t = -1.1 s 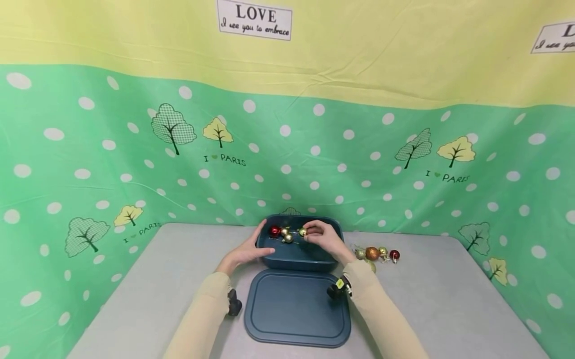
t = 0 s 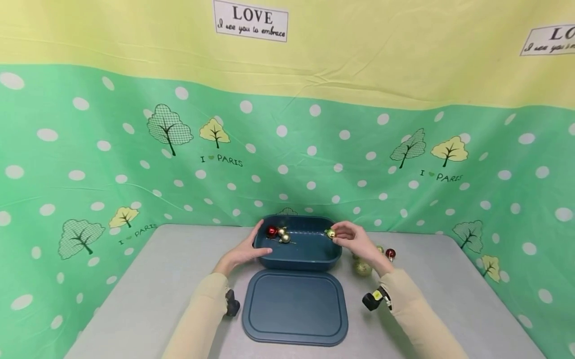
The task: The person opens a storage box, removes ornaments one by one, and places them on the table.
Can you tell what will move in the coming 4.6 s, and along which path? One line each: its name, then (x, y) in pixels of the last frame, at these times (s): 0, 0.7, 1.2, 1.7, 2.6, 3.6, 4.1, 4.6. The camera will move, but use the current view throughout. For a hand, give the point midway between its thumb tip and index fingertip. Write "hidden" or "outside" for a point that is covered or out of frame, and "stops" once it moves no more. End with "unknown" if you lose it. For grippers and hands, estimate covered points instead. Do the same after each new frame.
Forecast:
small shiny gold ball ornament: (331, 233) (355, 244) (367, 251) (379, 260) (374, 269) stops
right hand: (330, 235) (356, 245) (369, 252) (380, 263) (375, 273) (382, 258) (359, 248) (333, 242)

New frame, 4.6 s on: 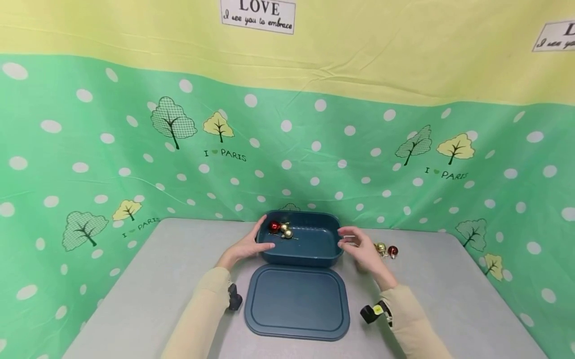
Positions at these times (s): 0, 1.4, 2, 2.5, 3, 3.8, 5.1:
small pale gold ball ornament: (287, 233) (287, 233) (287, 233) (287, 233) (288, 233) (285, 232) (325, 236)
right hand: (336, 239) (292, 233) (282, 231) (281, 232) (280, 235) (279, 234) (319, 237)

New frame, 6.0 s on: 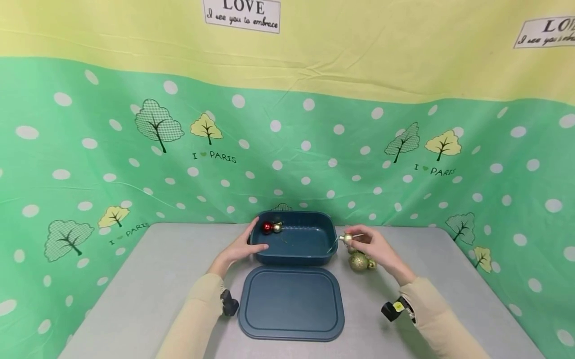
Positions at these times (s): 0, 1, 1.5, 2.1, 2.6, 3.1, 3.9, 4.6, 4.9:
small pale gold ball ornament: (348, 238) (379, 241) (393, 241) (394, 245) (384, 253) (378, 258) stops
right hand: (344, 239) (377, 240) (391, 241) (393, 246) (384, 254) (376, 258) (377, 247) (352, 242) (340, 240)

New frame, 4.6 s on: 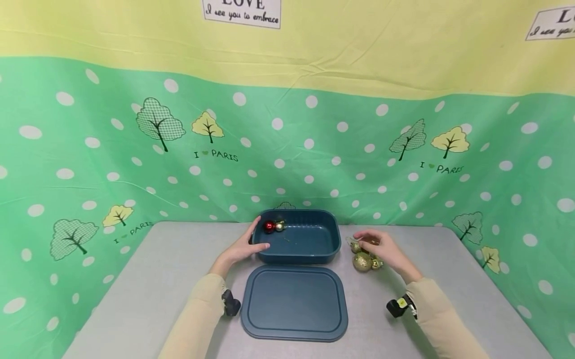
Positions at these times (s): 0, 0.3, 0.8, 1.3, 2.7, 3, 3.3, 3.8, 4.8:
right hand: (356, 242) (343, 239) (325, 238) (308, 234) (275, 223) (274, 225) (273, 226) (273, 228) (271, 237)

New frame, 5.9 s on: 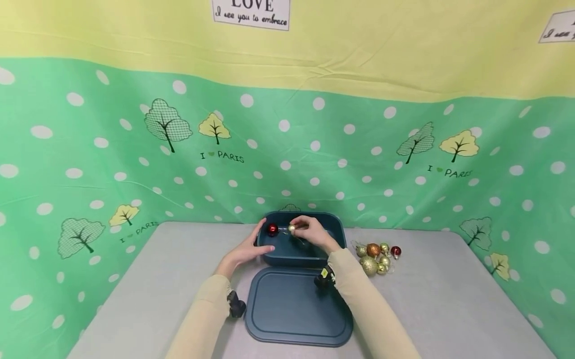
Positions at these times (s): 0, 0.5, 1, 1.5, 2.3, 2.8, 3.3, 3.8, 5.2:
small pale gold ball ornament: (292, 228) (300, 226) (310, 235) (327, 239) (358, 244) (380, 247) (393, 257) (397, 261) (399, 262)
right hand: (288, 230) (295, 227) (306, 236) (323, 241) (355, 246) (378, 248) (393, 258) (396, 262) (399, 248)

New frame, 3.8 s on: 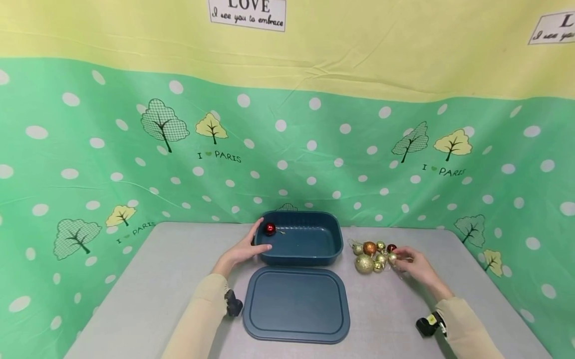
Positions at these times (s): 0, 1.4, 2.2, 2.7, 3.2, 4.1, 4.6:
right hand: (392, 259) (395, 246) (351, 245) (330, 235) (314, 235) (285, 233) (270, 232)

